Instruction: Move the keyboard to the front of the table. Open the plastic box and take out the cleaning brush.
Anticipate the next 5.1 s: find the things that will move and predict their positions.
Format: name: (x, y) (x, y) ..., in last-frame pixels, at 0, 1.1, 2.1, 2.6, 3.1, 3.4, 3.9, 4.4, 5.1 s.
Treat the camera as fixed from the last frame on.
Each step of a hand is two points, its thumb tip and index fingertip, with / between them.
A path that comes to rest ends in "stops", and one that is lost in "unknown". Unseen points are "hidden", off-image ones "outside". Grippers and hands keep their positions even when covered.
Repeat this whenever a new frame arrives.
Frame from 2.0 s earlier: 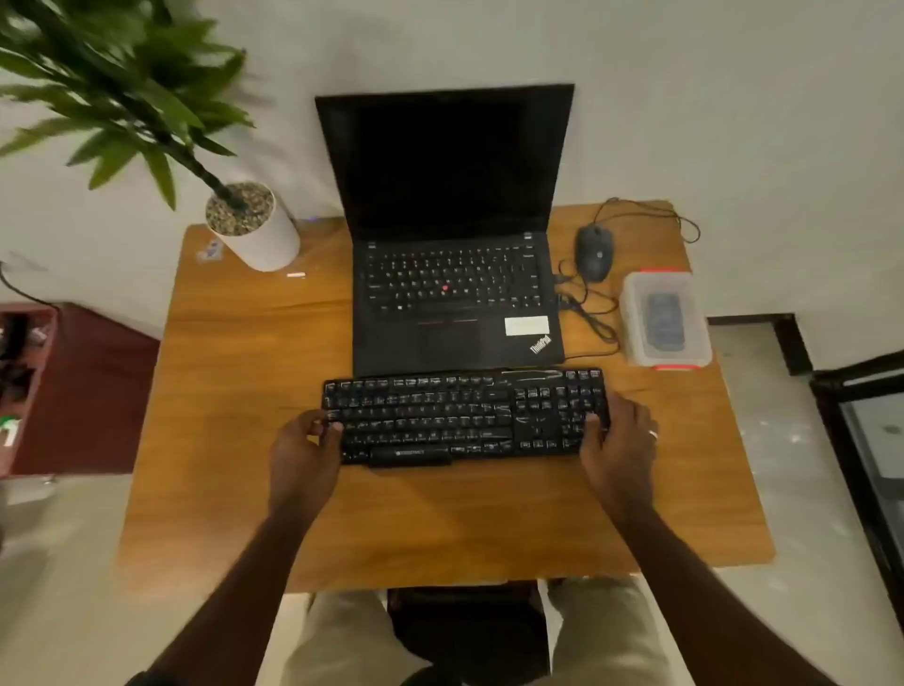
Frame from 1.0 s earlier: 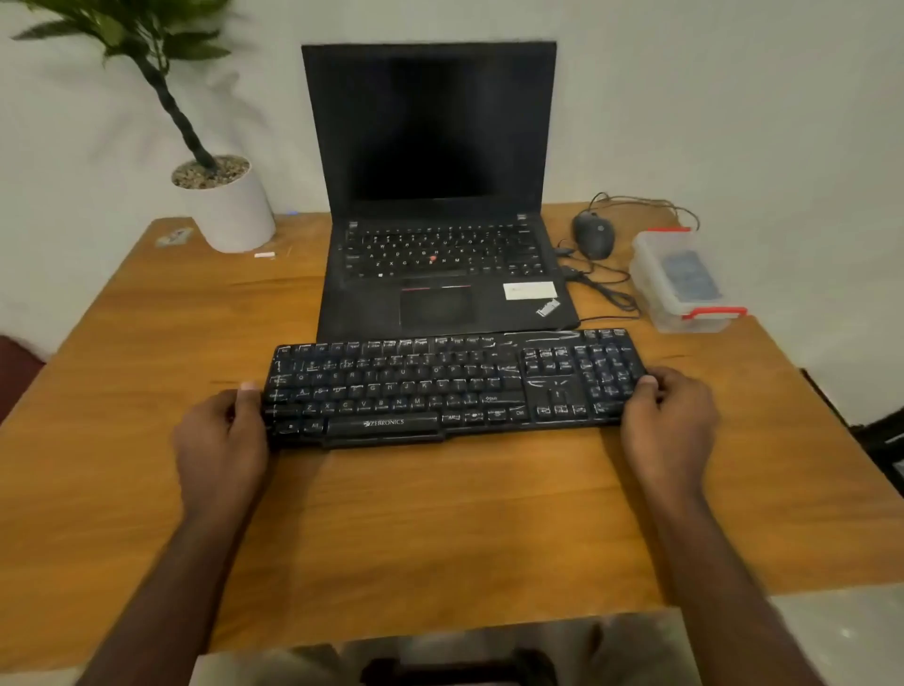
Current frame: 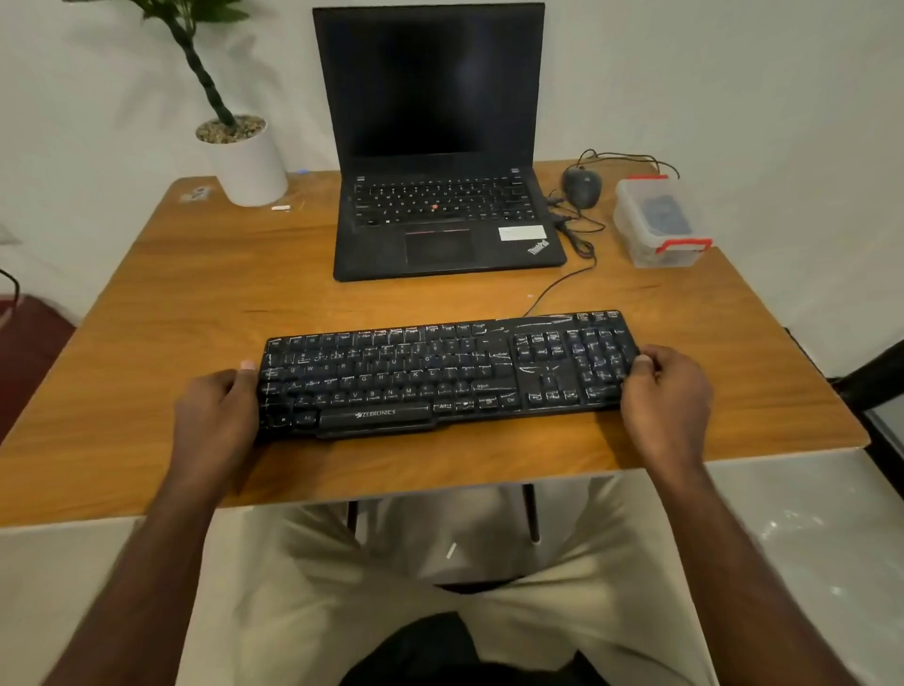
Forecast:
black external keyboard: (446, 372) (601, 321) stops
clear plastic box with red latches: (660, 229) (660, 229) (654, 240) (671, 295) (668, 308) (669, 309) (672, 307) (673, 304) (672, 296)
clear plastic lid: (662, 214) (662, 214) (669, 221) (681, 276) (673, 292) (676, 294) (678, 293) (677, 290) (671, 287)
black cleaning brush: (664, 216) (664, 216) (681, 212) (704, 263) (709, 275) (717, 268) stops
left hand: (246, 357)/(248, 408) (562, 228)/(548, 216) (633, 169)/(627, 191) (621, 243)/(622, 268) (621, 276)/(614, 287) (620, 276)/(618, 286) (621, 273)/(613, 292) (599, 296)/(599, 290) (644, 334)/(640, 262)
right hand: (645, 359)/(639, 347) (690, 280)/(677, 288) (730, 240)/(713, 251) (780, 284)/(758, 291) (757, 280)/(749, 294) (773, 286)/(752, 312) (764, 286)/(772, 281) (762, 286)/(775, 280) (652, 329)/(674, 253)

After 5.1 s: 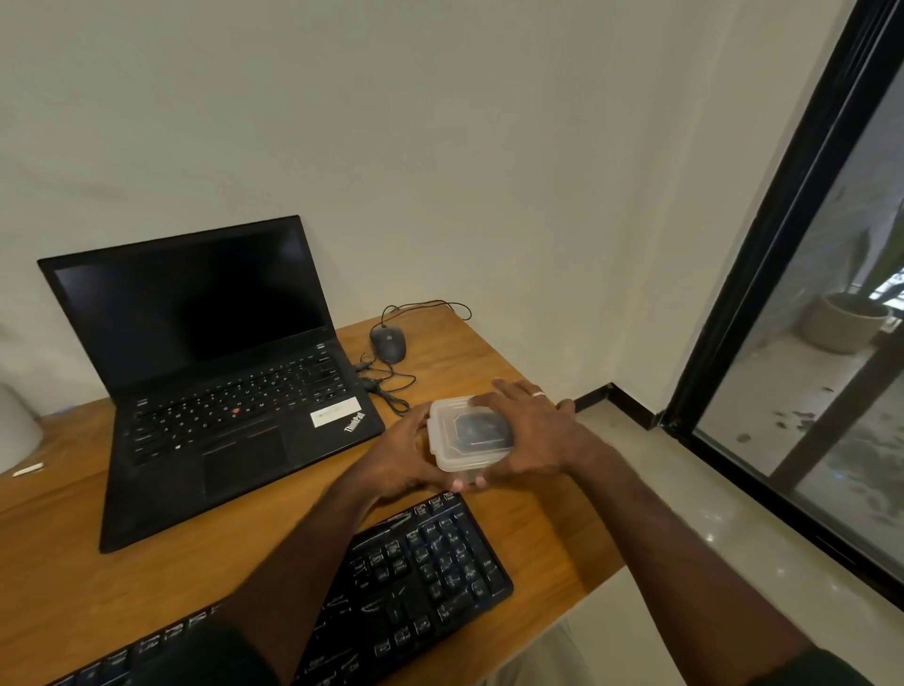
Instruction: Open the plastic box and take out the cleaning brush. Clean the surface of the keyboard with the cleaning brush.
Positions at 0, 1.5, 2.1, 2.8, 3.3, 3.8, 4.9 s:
clear plastic lid: (480, 430) (477, 391) stops
black cleaning brush: (483, 430) (483, 430) (467, 440) (377, 457) (140, 661) outside outside
left hand: (465, 497)/(448, 414) (419, 474)/(425, 402) (393, 443)/(412, 426) (333, 477)/(343, 458) outside outside outside
right hand: (473, 484)/(471, 398) (502, 416)/(517, 378) (459, 449)/(475, 415) (378, 468)/(388, 417) (208, 623)/(201, 591) (160, 669)/(190, 630) outside

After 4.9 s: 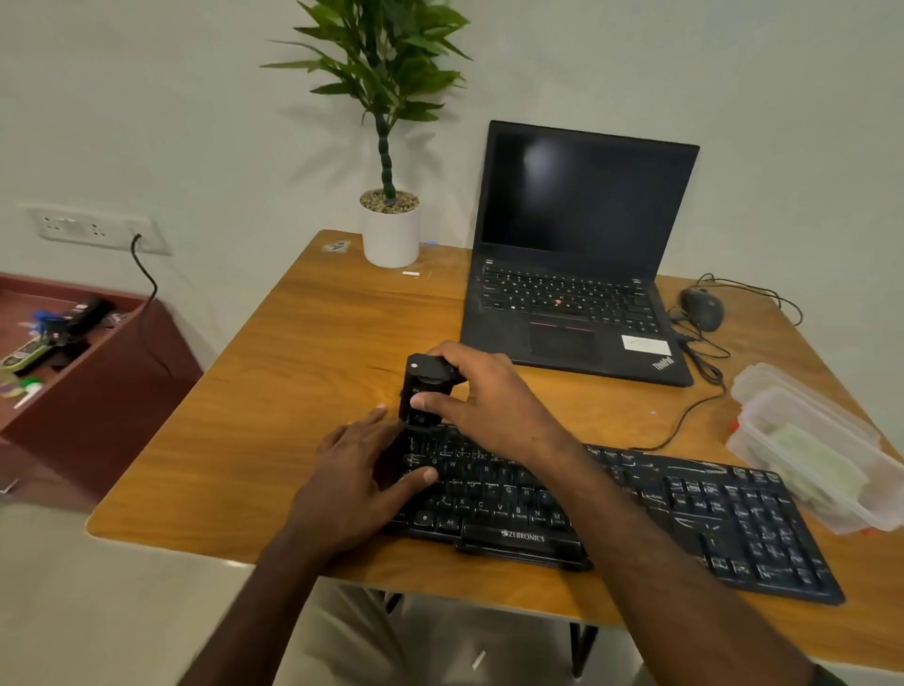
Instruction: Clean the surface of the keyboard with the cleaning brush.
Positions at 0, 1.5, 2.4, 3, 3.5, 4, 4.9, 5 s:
black cleaning brush: (427, 390) (414, 393) (468, 396) (416, 391) (495, 398) (508, 402) (537, 406) (560, 406)
left hand: (436, 470)/(412, 412) (453, 524)/(401, 420) stops
right hand: (414, 395)/(420, 370) (399, 401)/(402, 371) (457, 403)/(457, 374) (404, 396)/(408, 366) (483, 405)/(483, 377) (497, 409)/(495, 375) (527, 414)/(525, 378) (551, 412)/(548, 377)

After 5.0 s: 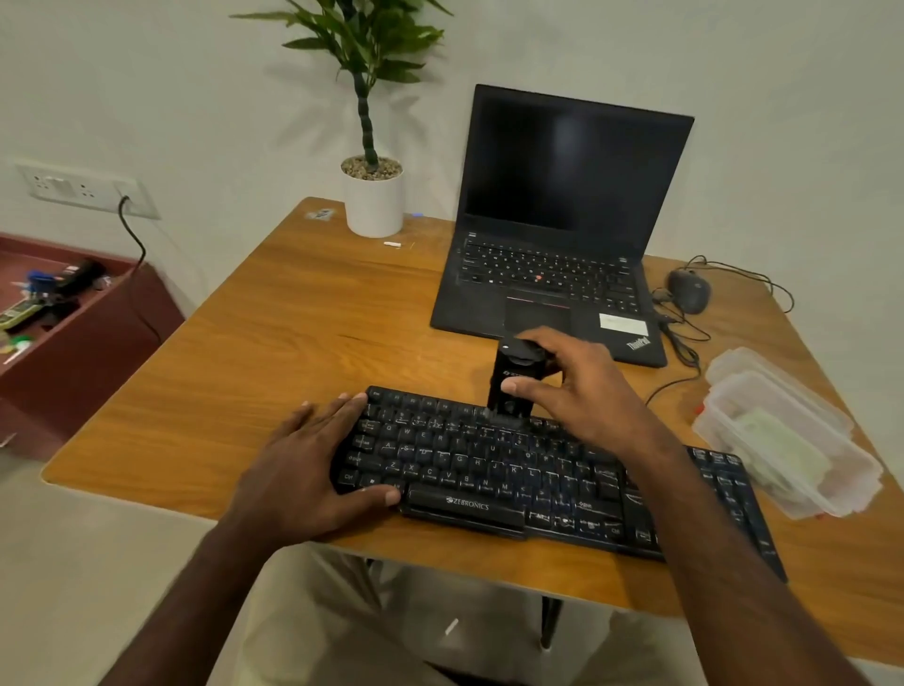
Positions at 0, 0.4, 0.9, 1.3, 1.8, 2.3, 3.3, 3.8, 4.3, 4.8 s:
black cleaning brush: (516, 378) (386, 365) (424, 366) (443, 371) (430, 368) (552, 383) (454, 380) (534, 389) (552, 389) (502, 379)
right hand: (503, 383)/(505, 348) (371, 370)/(380, 340) (412, 370)/(415, 342) (428, 379)/(427, 345) (417, 375)/(421, 346) (542, 387)/(541, 361) (443, 384)/(443, 350) (522, 394)/(524, 362) (543, 391)/(543, 359) (492, 384)/(495, 353)

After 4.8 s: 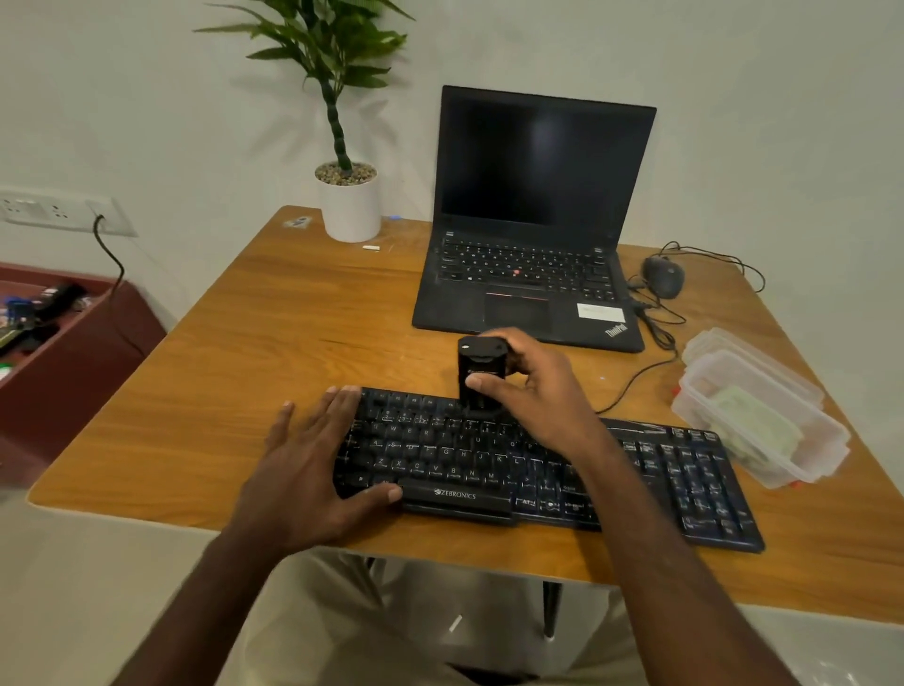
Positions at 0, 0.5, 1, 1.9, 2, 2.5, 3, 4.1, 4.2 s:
black cleaning brush: (482, 372) (584, 390) (617, 393) (645, 394) (600, 387) (575, 366) (555, 368) (600, 373) (629, 371)
left hand: (399, 484)/(356, 386) (500, 491)/(457, 410) (506, 504)/(459, 406) (475, 488)/(428, 406) (460, 478)/(416, 398) (447, 471)/(406, 396) (448, 470)/(407, 395) (446, 469)/(406, 397) (436, 465)/(398, 393)
right hand: (472, 378)/(473, 347) (572, 392)/(576, 362) (607, 395)/(608, 364) (635, 395)/(641, 364) (590, 391)/(593, 358) (563, 369)/(571, 340) (544, 369)/(548, 342) (590, 374)/(595, 342) (619, 370)/(627, 338)

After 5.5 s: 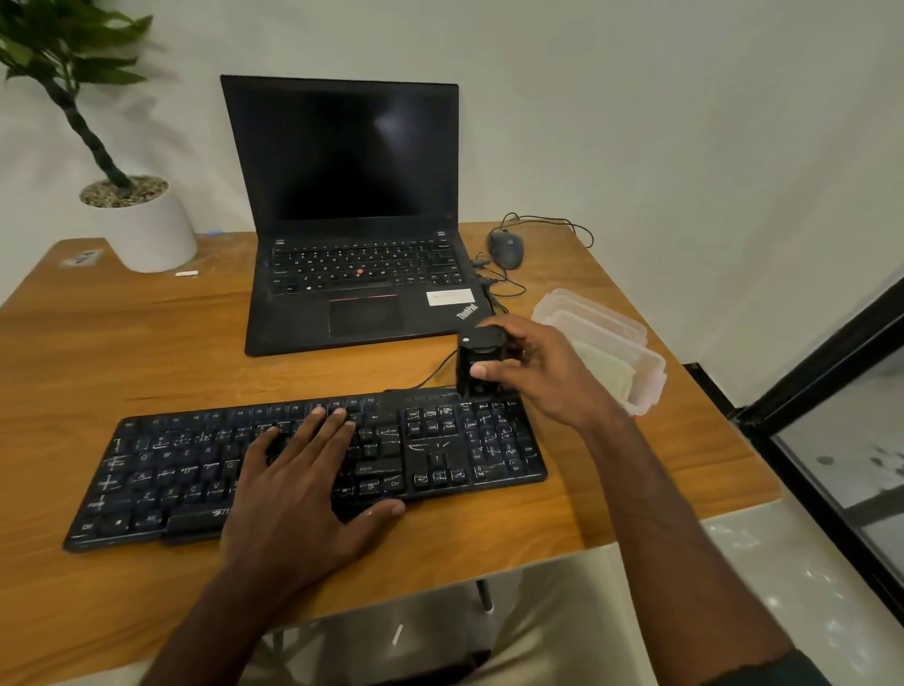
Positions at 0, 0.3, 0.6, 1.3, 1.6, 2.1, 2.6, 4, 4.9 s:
black cleaning brush: (480, 362) (453, 361) (455, 361) (448, 339) (432, 345) (463, 350) (501, 340) (476, 359) (427, 356)
right hand: (477, 368)/(474, 338) (451, 369)/(449, 339) (449, 363)/(449, 333) (439, 340)/(448, 312) (419, 344)/(429, 314) (452, 351)/(459, 319) (492, 339)/(501, 309) (467, 359)/(476, 326) (421, 359)/(429, 327)

